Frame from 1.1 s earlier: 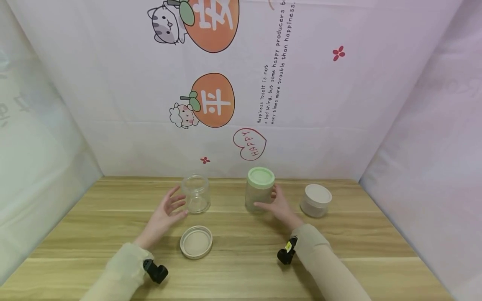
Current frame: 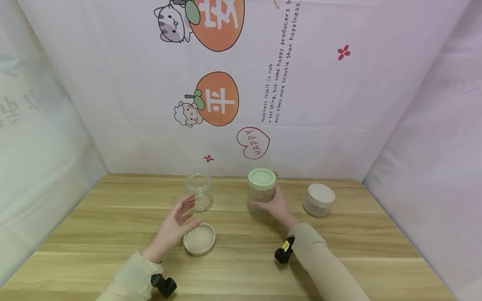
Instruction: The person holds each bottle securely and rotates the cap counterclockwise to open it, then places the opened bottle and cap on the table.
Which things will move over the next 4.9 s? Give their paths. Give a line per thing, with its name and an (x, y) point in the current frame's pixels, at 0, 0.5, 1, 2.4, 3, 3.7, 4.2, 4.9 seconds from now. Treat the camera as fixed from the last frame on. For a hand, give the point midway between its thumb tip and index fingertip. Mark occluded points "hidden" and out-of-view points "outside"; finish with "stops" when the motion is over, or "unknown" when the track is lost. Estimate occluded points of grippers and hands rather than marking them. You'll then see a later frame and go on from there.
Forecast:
tall clear glass jar: (261, 196) (260, 198) (261, 214) (258, 239) (255, 241) stops
light green lid: (262, 177) (257, 184) (253, 202) (245, 232) (242, 237) stops
left hand: (201, 208) (212, 213) (225, 217) (247, 227) (253, 241) (252, 246) stops
right hand: (265, 191) (264, 198) (264, 213) (261, 240) (260, 243) stops

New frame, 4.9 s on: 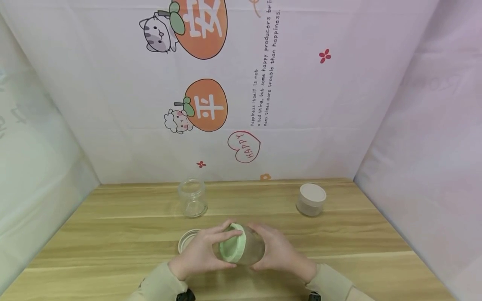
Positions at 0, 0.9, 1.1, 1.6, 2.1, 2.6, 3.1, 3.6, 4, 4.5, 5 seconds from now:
left hand: (244, 250) (243, 250) (243, 251) (243, 252) (243, 253) (241, 247) (239, 246) (238, 243) (237, 249) (236, 255) (234, 254)

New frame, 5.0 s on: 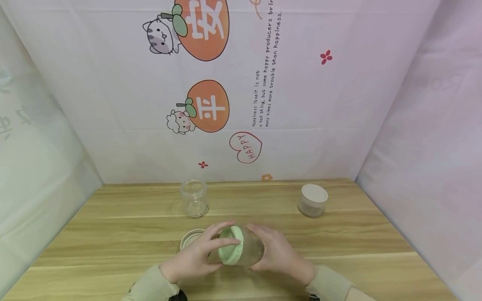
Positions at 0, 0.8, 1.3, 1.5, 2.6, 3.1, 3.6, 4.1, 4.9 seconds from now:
left hand: (236, 254) (239, 253) (241, 245) (240, 243) (234, 251) (235, 257) (237, 254) (240, 247) (239, 242)

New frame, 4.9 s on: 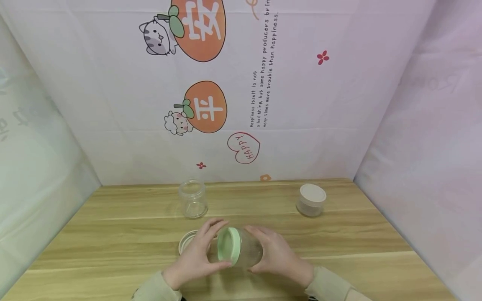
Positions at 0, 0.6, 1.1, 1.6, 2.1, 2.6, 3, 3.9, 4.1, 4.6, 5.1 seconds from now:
left hand: (237, 243) (235, 256) (236, 254) (238, 248) (238, 242) (236, 239) (235, 238) (235, 253) stops

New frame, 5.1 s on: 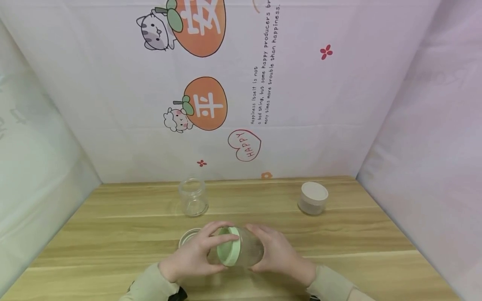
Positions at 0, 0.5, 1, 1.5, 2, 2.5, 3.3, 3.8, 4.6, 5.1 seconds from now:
left hand: (237, 253) (238, 246) (236, 238) (238, 248) (240, 260) (237, 256) (242, 246) (236, 251) stops

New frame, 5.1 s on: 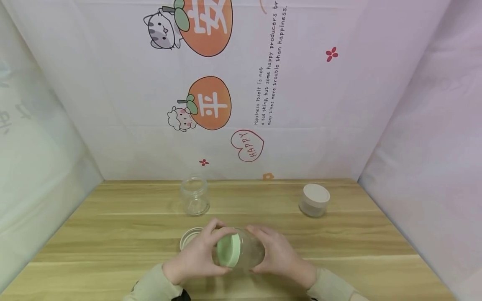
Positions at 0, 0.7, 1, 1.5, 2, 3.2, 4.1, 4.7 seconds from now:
tall clear glass jar: (246, 248) (246, 248) (247, 247) (248, 244) (257, 234) (300, 223) (299, 225) (297, 225)
light green lid: (228, 249) (224, 246) (224, 247) (220, 243) (218, 239) (258, 245) stops
left hand: (239, 252) (234, 246) (235, 247) (230, 243) (228, 239) (262, 247) (263, 238) (263, 240)
right hand: (252, 249) (253, 248) (253, 248) (254, 247) (265, 236) (303, 229) stops

